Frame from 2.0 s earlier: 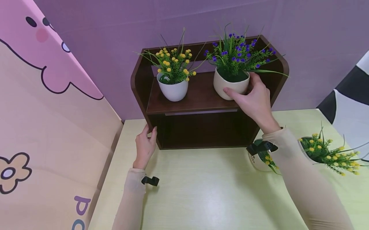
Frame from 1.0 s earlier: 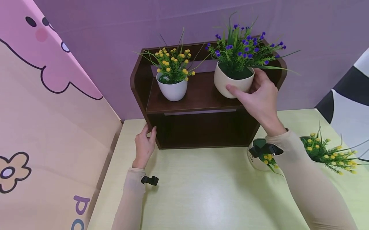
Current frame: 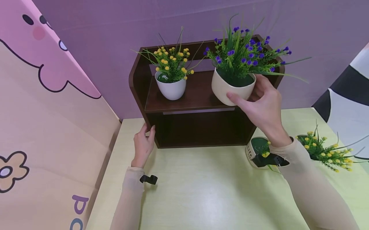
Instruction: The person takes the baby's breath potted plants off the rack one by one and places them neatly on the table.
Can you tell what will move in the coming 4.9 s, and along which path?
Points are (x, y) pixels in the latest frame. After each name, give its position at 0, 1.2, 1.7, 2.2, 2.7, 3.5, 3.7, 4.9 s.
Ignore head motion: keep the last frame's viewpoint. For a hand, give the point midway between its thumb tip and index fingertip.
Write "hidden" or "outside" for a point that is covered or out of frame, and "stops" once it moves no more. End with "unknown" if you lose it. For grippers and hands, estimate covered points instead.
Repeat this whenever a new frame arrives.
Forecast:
purple-flowered plant in cream pot: (235, 75) (233, 89) (232, 97) (230, 102) (230, 106) (225, 115) (223, 118) (225, 124)
right hand: (243, 86) (242, 101) (242, 107) (240, 113) (239, 117) (234, 124) (233, 126) (233, 134)

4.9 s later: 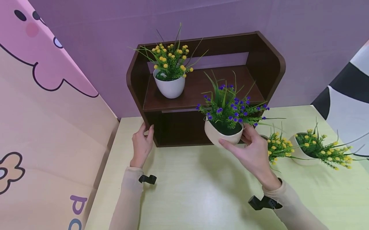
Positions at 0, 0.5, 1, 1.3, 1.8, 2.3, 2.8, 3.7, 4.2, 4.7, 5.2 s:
purple-flowered plant in cream pot: (225, 123) (223, 129) (223, 136) (223, 137) (223, 142) (223, 145) (223, 147) (223, 151) stops
right hand: (233, 132) (231, 137) (230, 142) (230, 144) (231, 148) (231, 152) (230, 154) (226, 158) (225, 162) (232, 151) (235, 145)

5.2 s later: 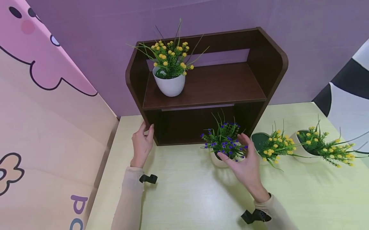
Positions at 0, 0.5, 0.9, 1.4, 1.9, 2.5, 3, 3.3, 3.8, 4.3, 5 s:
right hand: (236, 143) (234, 137) (229, 136) (226, 131) (223, 124) (218, 115) (209, 105) (205, 97) (193, 89) (187, 83) (181, 77)

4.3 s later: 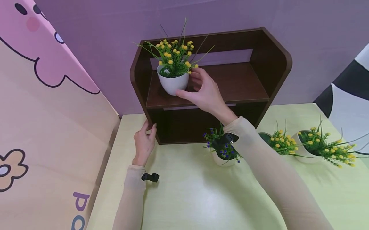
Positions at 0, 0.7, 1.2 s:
right hand: (191, 82) (184, 76) (183, 76)

